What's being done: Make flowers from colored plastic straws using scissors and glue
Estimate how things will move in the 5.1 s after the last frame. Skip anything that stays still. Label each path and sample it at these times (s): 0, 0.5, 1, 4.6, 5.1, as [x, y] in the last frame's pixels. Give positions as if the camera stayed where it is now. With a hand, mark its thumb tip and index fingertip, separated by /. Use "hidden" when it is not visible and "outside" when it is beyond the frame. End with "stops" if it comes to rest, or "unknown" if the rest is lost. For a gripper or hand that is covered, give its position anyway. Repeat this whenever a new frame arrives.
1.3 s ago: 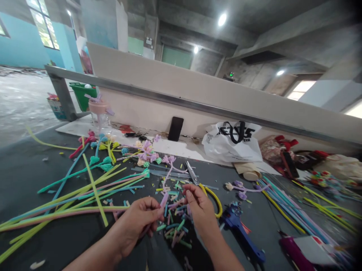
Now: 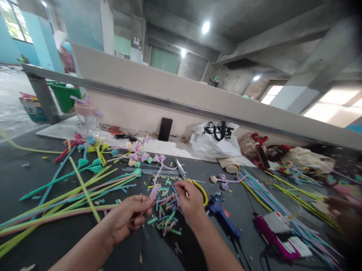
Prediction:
purple straw flower on pink stem: [154, 193] [153, 193] [150, 191] [147, 180] [144, 180]
blue hot glue gun: [222, 215] [222, 215] [222, 202] [183, 202] [218, 204]
left hand: [153, 202]/[148, 207] [153, 203]/[147, 208] [151, 201]/[145, 205] [146, 187]/[141, 191] [144, 189]/[139, 194]
right hand: [180, 187]/[177, 188] [224, 216]/[226, 207] [218, 204]/[210, 200] [171, 204]/[167, 215] [217, 210]/[220, 205]

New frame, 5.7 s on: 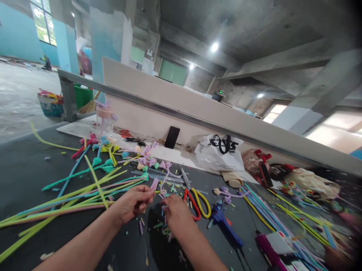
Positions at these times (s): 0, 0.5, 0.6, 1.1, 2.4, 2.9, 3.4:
purple straw flower on pink stem: [154, 186] [157, 188] [158, 189] [161, 193] [165, 205] stops
left hand: [154, 193]/[149, 198] [156, 195]/[151, 199] [157, 196]/[152, 200] [160, 200]/[155, 203] [164, 209]/[160, 213] stops
right hand: [168, 210]/[161, 206] [169, 200]/[167, 197] [169, 201]/[168, 193] [175, 197]/[176, 199] [170, 202]/[170, 203] stops

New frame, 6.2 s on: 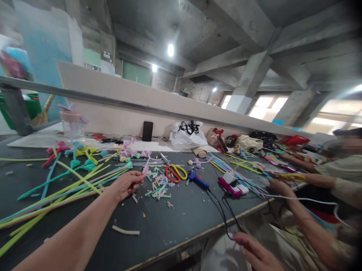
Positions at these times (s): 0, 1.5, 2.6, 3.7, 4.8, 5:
purple straw flower on pink stem: [145, 171] [146, 166] [151, 172] [153, 182] [154, 178] [154, 179]
left hand: [146, 176]/[142, 177] [147, 170]/[143, 176] [151, 177]/[148, 180] [150, 187]/[150, 188] [151, 182]/[149, 184] [152, 183]/[150, 184]

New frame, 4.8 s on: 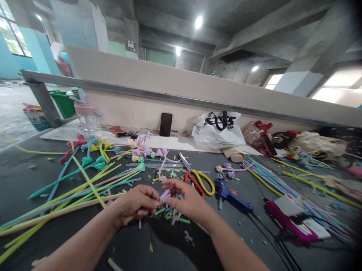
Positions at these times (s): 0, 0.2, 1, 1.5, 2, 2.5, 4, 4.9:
purple straw flower on pink stem: [165, 196] [165, 198] [167, 195] [159, 181] [159, 181] [160, 183] [163, 185] [168, 192]
left hand: [161, 204]/[159, 204] [162, 206]/[160, 205] [167, 198]/[163, 199] [160, 188]/[153, 192] [159, 188]/[154, 195] [159, 188]/[155, 196] [162, 191]/[159, 198] [166, 198]/[162, 204]
right hand: [166, 201]/[163, 184] [167, 201]/[163, 196] [168, 197]/[167, 195] [180, 177]/[177, 176] [187, 185]/[183, 187] [191, 192]/[184, 192] [181, 192]/[179, 192] [172, 190]/[176, 192]

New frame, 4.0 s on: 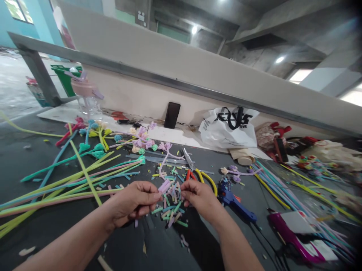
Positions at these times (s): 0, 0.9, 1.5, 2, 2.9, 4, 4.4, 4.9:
purple straw flower on pink stem: [164, 187] [169, 196] [167, 201] [166, 202] [169, 203] [170, 201] [168, 189] [178, 166]
left hand: [162, 194]/[158, 201] [166, 203]/[161, 208] [167, 209]/[164, 214] [166, 210]/[163, 215] [166, 210]/[161, 215] [167, 202]/[161, 218] [167, 199]/[162, 205] [181, 178]/[179, 186]
right hand: [183, 195]/[181, 194] [174, 195]/[178, 197] [171, 198]/[177, 200] [171, 197]/[176, 202] [171, 211]/[168, 197] [173, 197]/[170, 195] [179, 184]/[175, 182] [168, 236]/[158, 244]

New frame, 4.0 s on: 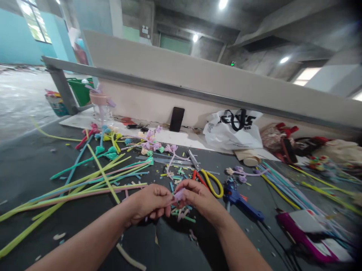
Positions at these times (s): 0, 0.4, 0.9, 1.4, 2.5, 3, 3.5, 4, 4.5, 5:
purple straw flower on pink stem: [179, 196] [176, 185] [185, 163] [154, 169] [172, 187] [171, 189] stops
short green straw piece: hidden hidden hidden hidden hidden [177, 203] [176, 203] [185, 237] stops
left hand: [177, 196]/[171, 211] [176, 193]/[172, 199] [189, 173]/[187, 180] [160, 176]/[149, 180] [174, 197]/[167, 201] [171, 196]/[165, 202] stops
right hand: [182, 192]/[178, 191] [187, 181]/[182, 180] [179, 220]/[170, 229] [179, 267]/[184, 266] [198, 180]/[199, 185] [193, 205]/[187, 202] [189, 204]/[186, 204] [197, 186]/[193, 187] [190, 183]/[186, 176] [194, 189]/[190, 190]

